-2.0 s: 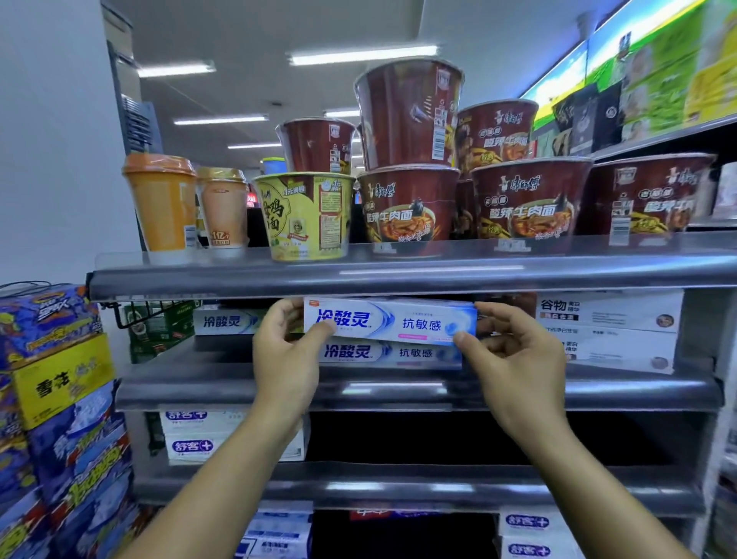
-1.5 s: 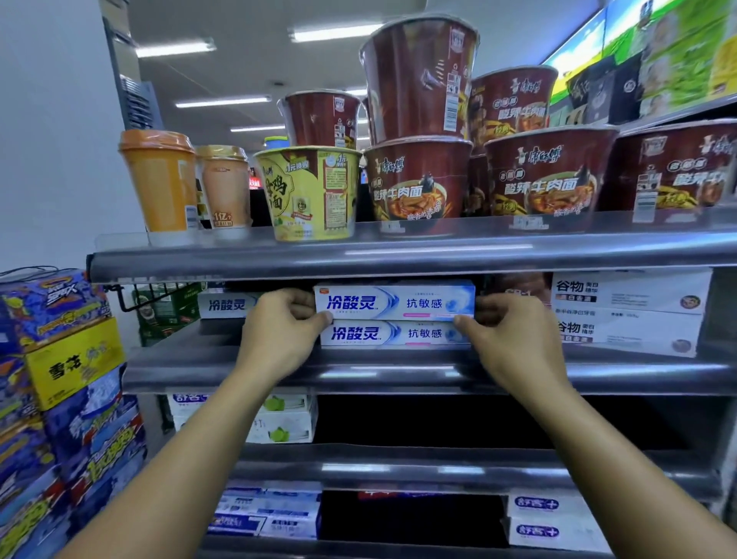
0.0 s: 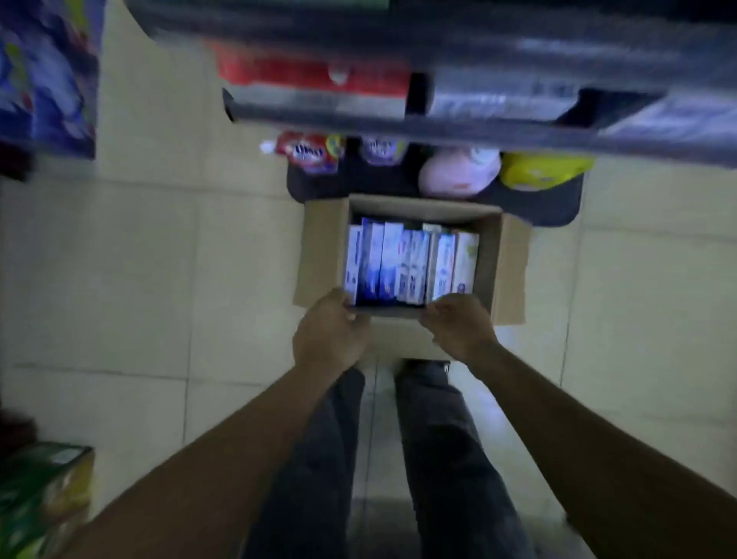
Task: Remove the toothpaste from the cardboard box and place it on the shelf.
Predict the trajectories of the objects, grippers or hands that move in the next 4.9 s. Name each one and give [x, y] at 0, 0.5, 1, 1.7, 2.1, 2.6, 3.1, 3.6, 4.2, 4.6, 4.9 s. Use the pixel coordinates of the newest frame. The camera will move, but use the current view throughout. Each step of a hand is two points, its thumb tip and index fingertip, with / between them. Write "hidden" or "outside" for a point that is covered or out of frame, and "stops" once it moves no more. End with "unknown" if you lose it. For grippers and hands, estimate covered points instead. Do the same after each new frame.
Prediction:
light blue Crest toothpaste box: [390, 262] [393, 254] [424, 266] [476, 296] [481, 273] [591, 152] hidden hidden hidden hidden hidden
light blue Crest toothpaste box: [373, 260] [373, 260] [373, 260] [381, 251] [397, 269] [266, 147] hidden hidden hidden hidden hidden
left hand: [359, 314]/[354, 312] [404, 289]/[377, 267] [413, 299]/[402, 280] [390, 292]/[364, 267] [379, 281]/[376, 271] [199, 125]/[191, 68] unknown
right hand: [425, 313]/[425, 323] [441, 315]/[438, 313] [457, 290]/[462, 283] [494, 287]/[498, 288] [511, 266]/[511, 269] outside unknown

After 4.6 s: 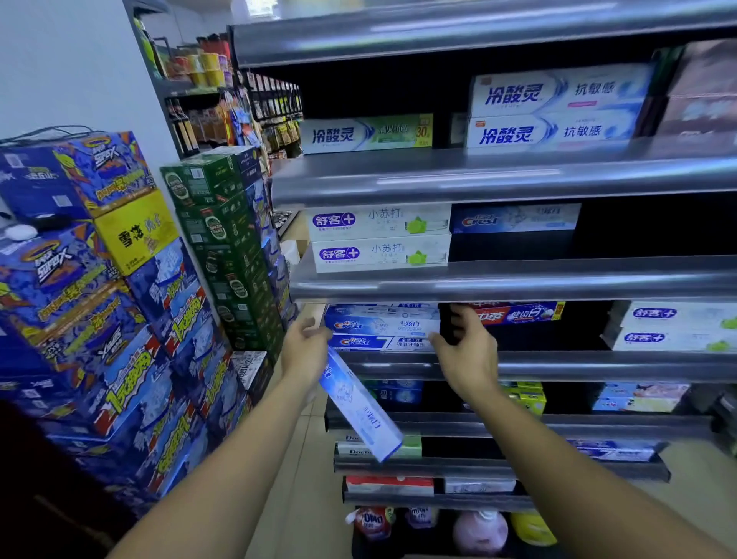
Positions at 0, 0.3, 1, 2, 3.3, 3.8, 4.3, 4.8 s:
light blue Crest toothpaste box: [359, 403] [375, 383] [390, 338] [379, 338] stops
left hand: [325, 331]/[320, 323] [314, 338]/[313, 341] [348, 336]/[335, 324] [357, 445]/[354, 433] outside outside outside outside
right hand: [433, 332]/[449, 312] [407, 398]/[411, 397] [432, 342]/[449, 323] [472, 420]/[473, 408] outside outside outside outside

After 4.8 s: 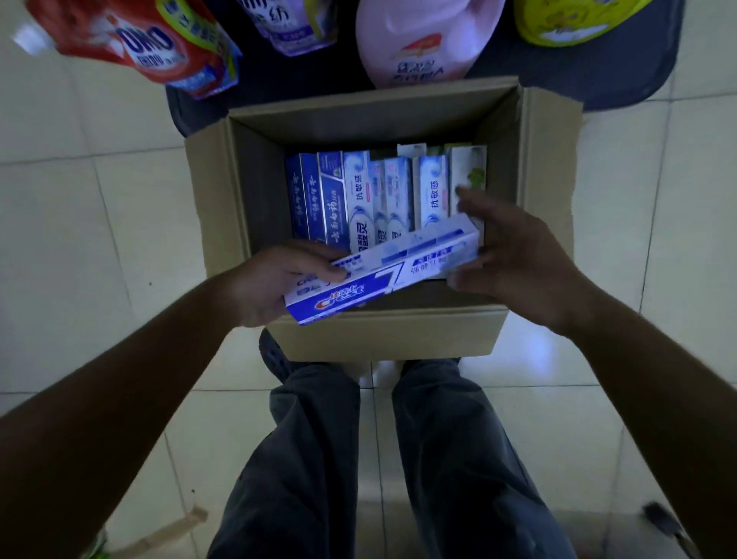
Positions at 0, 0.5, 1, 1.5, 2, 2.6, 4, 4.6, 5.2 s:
blue-white Crest 7 toothpaste box: [382, 270] [524, 261] [559, 227] [633, 146] hidden hidden hidden hidden hidden
white-blue Lengsuanling toothpaste box: [433, 190] [433, 190] [434, 209] [353, 201] hidden hidden hidden hidden hidden
left hand: [343, 282]/[362, 277] [398, 240]/[399, 245] [449, 264]/[399, 237] [308, 235]/[280, 207] unknown
right hand: [449, 289]/[449, 205] [573, 296]/[589, 275] [607, 262]/[623, 259] outside/[710, 191] unknown

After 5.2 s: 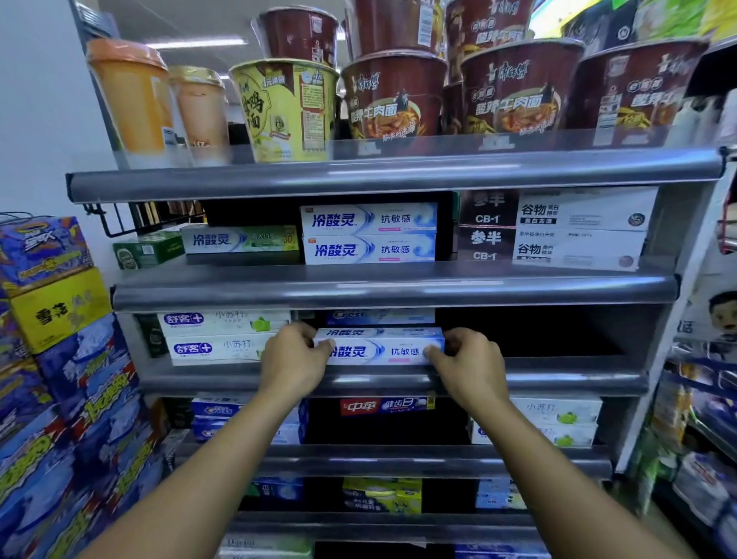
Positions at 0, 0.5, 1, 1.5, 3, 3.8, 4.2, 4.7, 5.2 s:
white-blue Lengsuanling toothpaste box: [379, 347] [376, 328] [365, 240] [367, 256] hidden hidden hidden hidden hidden
left hand: [331, 333]/[313, 328] [313, 321]/[299, 308] [304, 232]/[289, 226] [303, 242]/[301, 237] outside outside outside outside outside
right hand: [430, 342]/[440, 336] [436, 326]/[447, 311] [423, 228]/[436, 218] [426, 242]/[434, 228] outside outside outside outside outside

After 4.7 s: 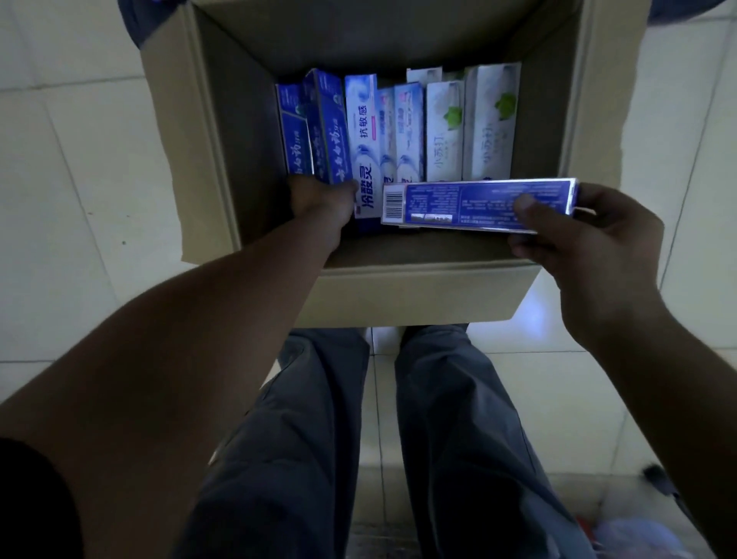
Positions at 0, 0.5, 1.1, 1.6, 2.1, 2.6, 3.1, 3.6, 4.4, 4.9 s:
dark blue Yunnan Baiyao toothpaste box: [329, 129] [56, 94] hidden hidden hidden hidden hidden hidden hidden hidden
left hand: [359, 183]/[320, 181] [6, 198]/[132, 183] unknown

